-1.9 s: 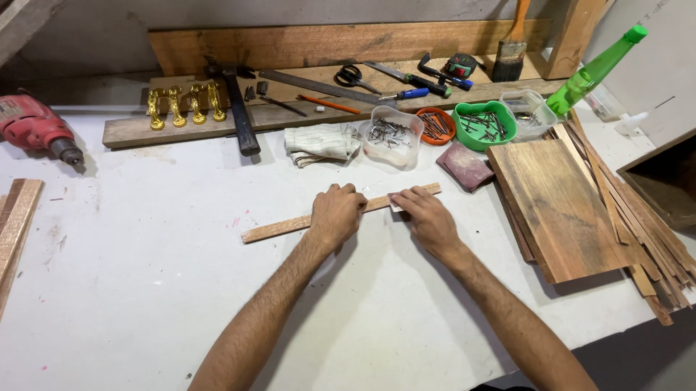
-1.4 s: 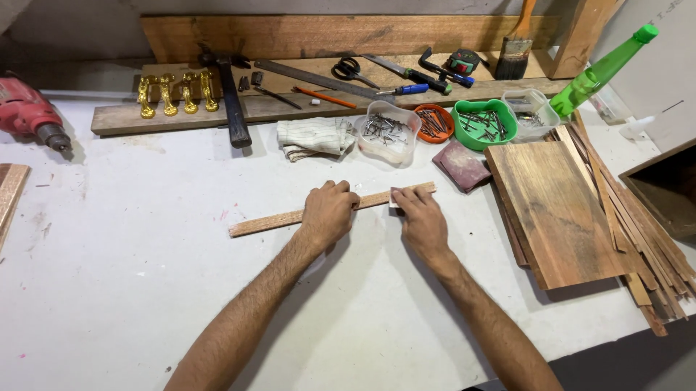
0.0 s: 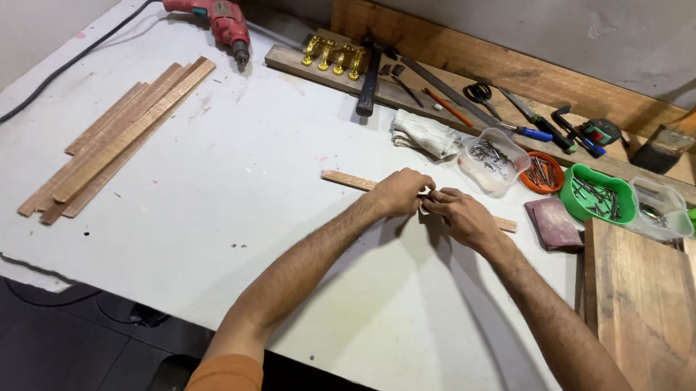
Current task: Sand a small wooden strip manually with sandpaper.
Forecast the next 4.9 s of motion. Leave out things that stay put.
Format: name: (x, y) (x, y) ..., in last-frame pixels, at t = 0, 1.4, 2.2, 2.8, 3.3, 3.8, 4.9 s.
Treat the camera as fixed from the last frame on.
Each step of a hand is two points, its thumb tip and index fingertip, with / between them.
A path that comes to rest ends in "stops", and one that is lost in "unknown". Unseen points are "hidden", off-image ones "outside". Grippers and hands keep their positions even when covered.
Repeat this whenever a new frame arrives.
thin wooden strip: (416, 200) (385, 190) (394, 192) (389, 192) (388, 188) (390, 190) (384, 186)
small folded maroon sandpaper piece: (430, 203) (345, 180) (341, 177) (313, 173) (334, 177) (319, 172) (335, 176)
left hand: (416, 200)/(426, 190) (304, 165)/(309, 171) (307, 156)/(310, 144) (299, 149)/(303, 149) (296, 166)/(302, 156) (297, 167)/(295, 161) (287, 168)/(281, 174)
right hand: (435, 217)/(422, 203) (344, 197)/(338, 175) (344, 191)/(335, 175) (318, 188)/(309, 169) (340, 193)/(329, 178) (325, 190)/(315, 172) (336, 199)/(322, 175)

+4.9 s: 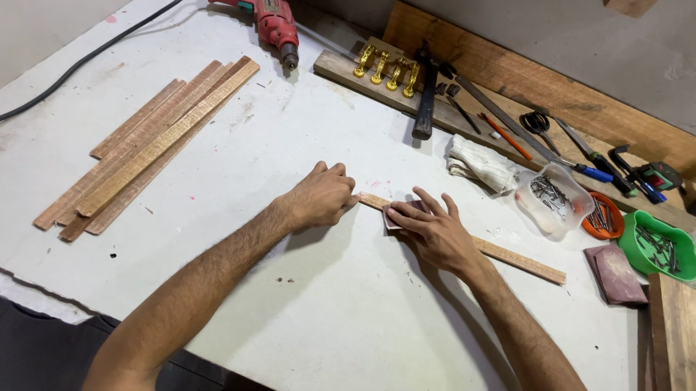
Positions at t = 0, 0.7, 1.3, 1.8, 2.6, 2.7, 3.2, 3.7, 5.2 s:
thin wooden strip: (458, 237) (483, 250) (484, 251) (503, 257) (503, 254) (503, 255) (500, 277) (505, 282) (437, 205)
small folded maroon sandpaper piece: (400, 216) (395, 216) (392, 215) (409, 219) (438, 230) (424, 221) (484, 260) (459, 242) (373, 189)
left hand: (352, 205)/(342, 208) (357, 202)/(360, 200) (376, 208)/(376, 201) (402, 222)/(402, 202) (396, 223)/(412, 206) (396, 221)/(411, 207) (406, 226)/(407, 225) (414, 223)/(413, 226) (349, 199)/(349, 190)
right hand: (399, 241)/(386, 213) (396, 236)/(387, 212) (394, 233)/(385, 210) (421, 231)/(408, 215) (437, 249)/(428, 227) (423, 241)/(415, 218) (486, 281)/(472, 257) (454, 254)/(447, 232) (368, 211)/(361, 195)

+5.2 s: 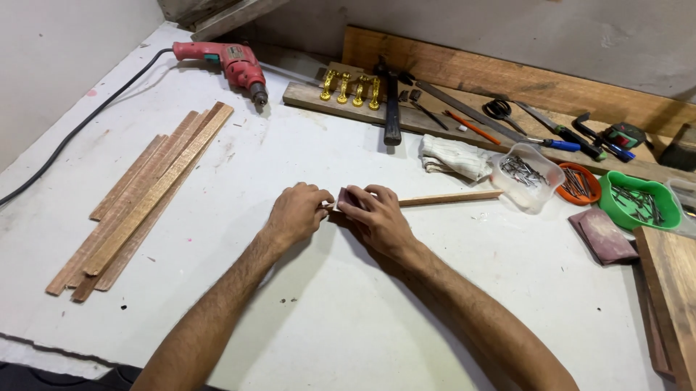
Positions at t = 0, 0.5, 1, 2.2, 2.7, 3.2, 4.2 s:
thin wooden strip: (413, 202) (406, 201) (409, 198) (399, 196) (408, 196) (411, 196) (351, 211)
small folded maroon sandpaper piece: (350, 200) (412, 201) (345, 204) (364, 201) (337, 206) (430, 194) (439, 197)
left hand: (329, 214)/(328, 205) (323, 217)/(324, 208) (321, 212)/(314, 211) (305, 198)/(314, 197) (321, 203)/(323, 190) (322, 204)/(318, 215) (372, 202)/(371, 206)
right hand: (350, 222)/(340, 207) (417, 219)/(407, 208) (355, 215)/(339, 208) (375, 214)/(358, 207) (342, 224)/(329, 213) (434, 208)/(425, 194) (447, 210)/(439, 194)

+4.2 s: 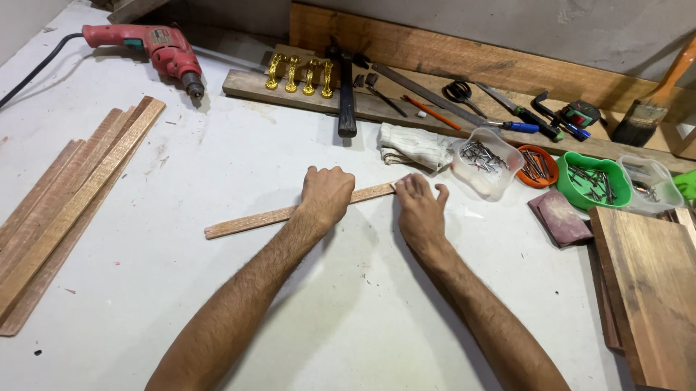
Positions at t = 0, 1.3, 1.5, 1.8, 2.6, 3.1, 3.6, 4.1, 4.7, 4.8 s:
small folded maroon sandpaper piece: (403, 186) (403, 181) (399, 181) (416, 178) (402, 192) (408, 189) (402, 183) (407, 180) (418, 174) (402, 183)
left hand: (334, 197)/(333, 202) (342, 199)/(329, 206) (331, 205)/(329, 208) (331, 209)/(332, 208) (347, 194)/(342, 191) (361, 192)/(361, 188) (354, 192)/(353, 191) (351, 195)/(350, 193) (363, 196)/(354, 194) (362, 197)/(353, 195)
right hand: (412, 199)/(403, 183) (408, 191)/(395, 177) (405, 190)/(394, 185) (418, 188)/(404, 178) (411, 203)/(399, 189) (411, 201)/(403, 186) (406, 190)/(394, 180) (410, 184)/(398, 178) (423, 185)/(412, 173) (408, 196)/(398, 183)

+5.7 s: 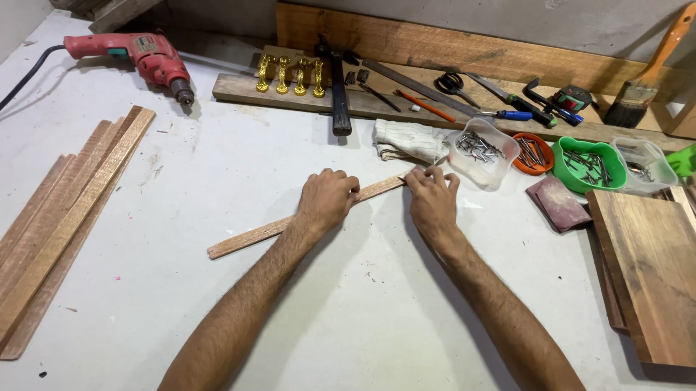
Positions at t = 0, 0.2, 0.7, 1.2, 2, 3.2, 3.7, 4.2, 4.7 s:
thin wooden strip: (316, 213) (312, 217) (312, 221) (310, 223) (321, 215) (317, 218) (307, 223) stops
small folded maroon sandpaper piece: (414, 177) (377, 196) (386, 191) (388, 189) (423, 178) (366, 193) (377, 191) (375, 191) (356, 197)
left hand: (359, 198)/(352, 195) (357, 201)/(347, 198) (346, 199)/(345, 202) (342, 202)/(342, 204) (348, 199)/(345, 201) (373, 196)/(370, 186) (381, 199)/(381, 189) (378, 203)/(383, 196) (361, 213)/(364, 206)
right hand: (417, 186)/(406, 177) (389, 204)/(377, 193) (393, 196)/(386, 187) (400, 200)/(389, 188) (408, 196)/(421, 175) (395, 182)/(394, 178) stops

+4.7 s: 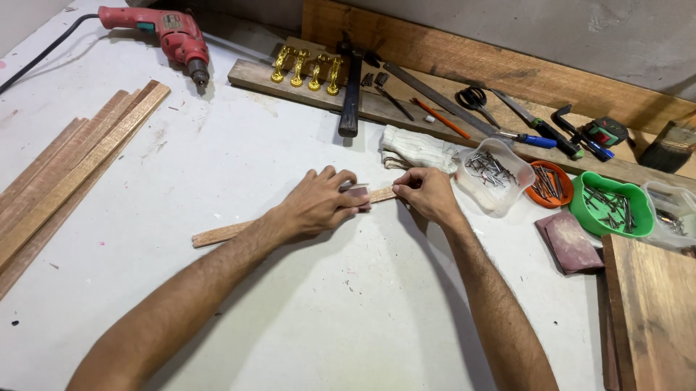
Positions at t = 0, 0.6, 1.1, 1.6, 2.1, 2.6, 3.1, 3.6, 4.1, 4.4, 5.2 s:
thin wooden strip: (303, 213) (303, 215) (306, 214) (304, 215) (306, 213) (306, 213) (308, 215) (315, 212) (320, 211) (313, 214) (323, 213)
small folded maroon sandpaper piece: (356, 198) (340, 202) (323, 208) (378, 191) (343, 200) (328, 206) (369, 194) (324, 207) (296, 214) (337, 202) (314, 207)
left hand: (358, 214)/(364, 208) (342, 216)/(347, 210) (323, 224)/(329, 214) (383, 206)/(385, 193) (344, 215)/(346, 207) (328, 217)/(332, 210) (368, 202)/(375, 196) (326, 219)/(333, 210) (294, 227)/(302, 218) (334, 217)/(342, 205) (312, 226)/(318, 215)
right hand: (394, 187)/(396, 186) (394, 188)/(395, 187) (396, 187)/(398, 186) (396, 186)/(398, 185) (394, 186)/(396, 185) (396, 186)/(398, 186) (396, 186)/(398, 184) (384, 192)/(384, 194) (355, 200)/(360, 202) stops

